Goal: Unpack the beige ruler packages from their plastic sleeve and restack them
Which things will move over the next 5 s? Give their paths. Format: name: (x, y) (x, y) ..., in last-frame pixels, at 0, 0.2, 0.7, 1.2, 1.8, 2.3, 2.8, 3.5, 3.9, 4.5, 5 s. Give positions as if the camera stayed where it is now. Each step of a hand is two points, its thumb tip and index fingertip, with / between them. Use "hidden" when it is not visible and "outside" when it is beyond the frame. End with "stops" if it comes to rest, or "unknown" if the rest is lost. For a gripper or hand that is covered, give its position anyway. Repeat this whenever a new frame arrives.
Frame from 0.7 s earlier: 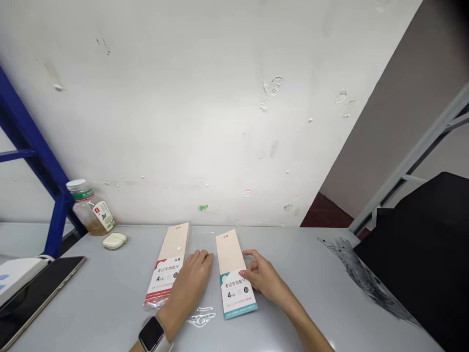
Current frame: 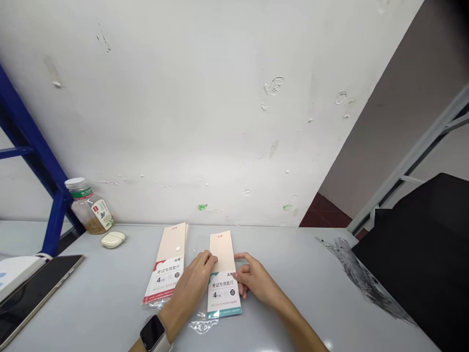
beige card with teal label: (223, 274) (217, 273) (216, 273) (234, 257) (228, 258) stops
beige card with red label: (167, 261) (167, 261) (167, 256) (194, 263) hidden hidden hidden hidden hidden hidden hidden
clear plastic sleeve: (203, 293) (209, 281) (220, 276) (236, 261) (229, 261) stops
clear plastic sleeve: (166, 266) (166, 266) (165, 262) (193, 268) hidden hidden hidden hidden hidden hidden hidden
left hand: (208, 268)/(217, 271) (209, 271)/(219, 269) (200, 248)/(203, 247) (189, 247)/(189, 247) (221, 270)/(222, 256) (224, 267)/(228, 258) (207, 258)/(206, 238) (210, 256)/(211, 235) stops
right hand: (230, 273)/(232, 261) (223, 276)/(226, 263) (226, 275)/(226, 262) (245, 258)/(243, 246) (247, 253)/(243, 247) (241, 258)/(238, 248) (249, 251)/(249, 238) stops

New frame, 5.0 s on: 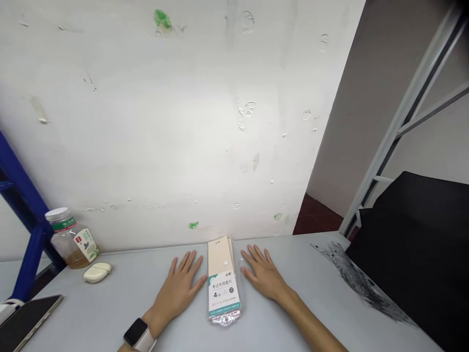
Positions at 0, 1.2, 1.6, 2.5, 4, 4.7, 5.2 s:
beige card with teal label: (222, 275) (222, 275) (222, 275) (222, 277) (254, 272) (250, 259) (250, 259)
clear plastic sleeve: (224, 279) (224, 279) (224, 279) (222, 282) (183, 293) (184, 302) (184, 302)
left hand: (204, 279)/(203, 257) (205, 279)/(204, 257) (205, 279)/(204, 257) (208, 282)/(212, 267) (192, 272)/(197, 269) (210, 286)/(213, 277) (209, 281)/(209, 277)

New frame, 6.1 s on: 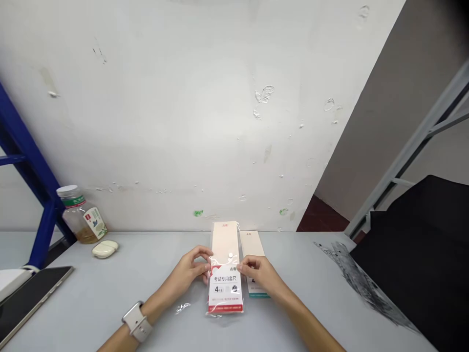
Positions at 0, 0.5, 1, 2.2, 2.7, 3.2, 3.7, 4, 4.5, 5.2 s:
beige card with red label: (226, 267) (258, 261) (259, 263) (254, 250) (254, 250) (254, 250) (254, 250) hidden hidden hidden
beige card with red label: (223, 265) (223, 265) (223, 265) (222, 265) (225, 263) (223, 265) (238, 254) (257, 254) (257, 262) (259, 263)
clear plastic sleeve: (224, 269) (182, 274) (182, 277) (186, 278) (186, 278) (186, 278) (186, 278) hidden hidden hidden
clear plastic sleeve: hidden (223, 268) (223, 268) (222, 269) (226, 266) (223, 268) (211, 259) (186, 260) (187, 272) (189, 271)
left hand: (214, 264)/(213, 257) (183, 250)/(186, 251) (192, 256)/(193, 249) (196, 256)/(198, 251) (196, 255)/(199, 250) (212, 257)/(212, 244) (202, 248)/(196, 226) (182, 246)/(186, 238) (175, 251)/(180, 254) (181, 252)/(185, 250)
right hand: (236, 265)/(242, 274) (266, 258)/(274, 266) (269, 262)/(277, 269) (236, 270)/(235, 269) (239, 267)/(238, 266) (234, 265)/(235, 272) (247, 251)/(253, 262) (263, 247)/(271, 259) (267, 256)/(275, 265) (268, 258)/(261, 251)

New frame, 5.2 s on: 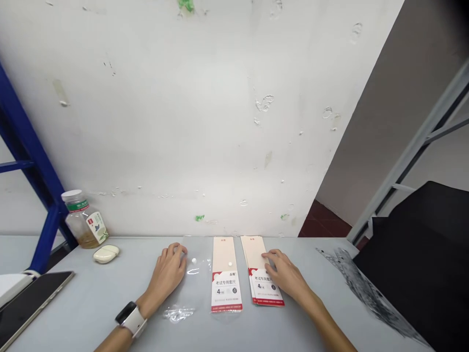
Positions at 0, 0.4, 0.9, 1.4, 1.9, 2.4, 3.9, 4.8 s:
beige card with red label: (260, 269) (255, 254) (255, 254) (255, 254) hidden hidden hidden hidden
beige card with red label: (225, 273) (225, 273) (226, 272) (230, 264) (261, 263) (264, 267) (245, 269) (246, 269)
clear plastic sleeve: (226, 276) (226, 276) (226, 277) (218, 269) (189, 270) (188, 278) (210, 277) (210, 277)
left hand: (182, 257)/(186, 255) (194, 257)/(197, 252) (214, 288)/(218, 279) (209, 265)/(207, 261) (183, 256)/(186, 252) (181, 254)/(175, 257) (200, 259)/(200, 260) (200, 258)/(199, 259)
right hand: (270, 264)/(262, 257) (257, 262)/(250, 258) (239, 273)/(237, 276) (242, 265)/(244, 271) (275, 265)/(270, 256) (275, 260)/(273, 255) (261, 262)/(257, 262) (259, 260)/(256, 259)

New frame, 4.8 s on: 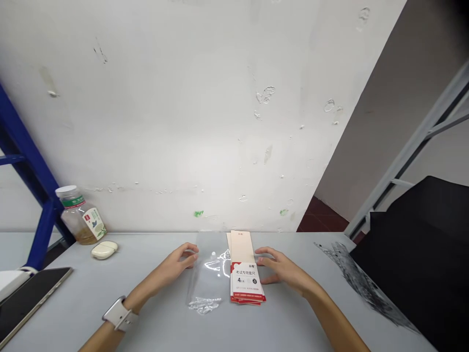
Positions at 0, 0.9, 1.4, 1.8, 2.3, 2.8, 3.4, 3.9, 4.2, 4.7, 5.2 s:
left hand: (199, 254)/(198, 255) (200, 254)/(198, 255) (215, 282)/(221, 259) (213, 281)/(220, 260) (217, 292)/(224, 261) (216, 290)/(222, 257) (211, 296)/(220, 261) stops
right hand: (258, 255)/(255, 254) (238, 296)/(232, 266) (231, 290)/(230, 257) (231, 299)/(229, 259) (230, 310)/(224, 265) (230, 307)/(223, 267) (230, 305)/(224, 265) (231, 305)/(224, 266) (231, 306)/(225, 266) (230, 305)/(225, 266) (236, 314)/(229, 261)

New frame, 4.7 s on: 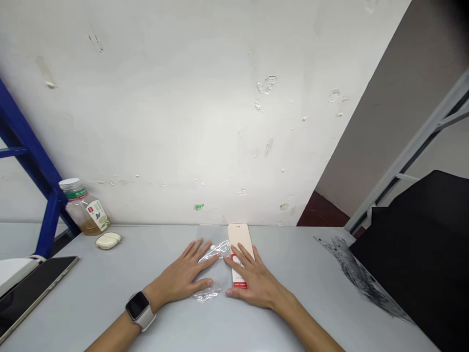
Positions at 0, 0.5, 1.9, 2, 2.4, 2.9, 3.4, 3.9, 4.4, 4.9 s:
beige card with red label: (240, 252) (240, 252) (249, 254) (244, 262) (235, 279) (233, 274) (231, 274) (231, 276) (226, 278) (227, 282)
clear plastic sleeve: (211, 262) (211, 262) (205, 276) (206, 274) (209, 287) (208, 286) (206, 284) (204, 285) (202, 288) (201, 290)
left hand: (211, 285)/(220, 254) (211, 285)/(220, 253) (209, 260)/(205, 266) (210, 259)/(206, 267) (216, 265)/(213, 272) (217, 270)/(214, 276) (217, 273)/(212, 278) stops
right hand: (228, 293)/(224, 257) (234, 302)/(228, 253) (251, 250)/(257, 231) (246, 254)/(251, 235) (241, 269)/(239, 254) (240, 266)/(239, 251) (241, 267)/(237, 254) (241, 269)/(239, 262) (235, 270)/(235, 274) (236, 276)/(236, 260)

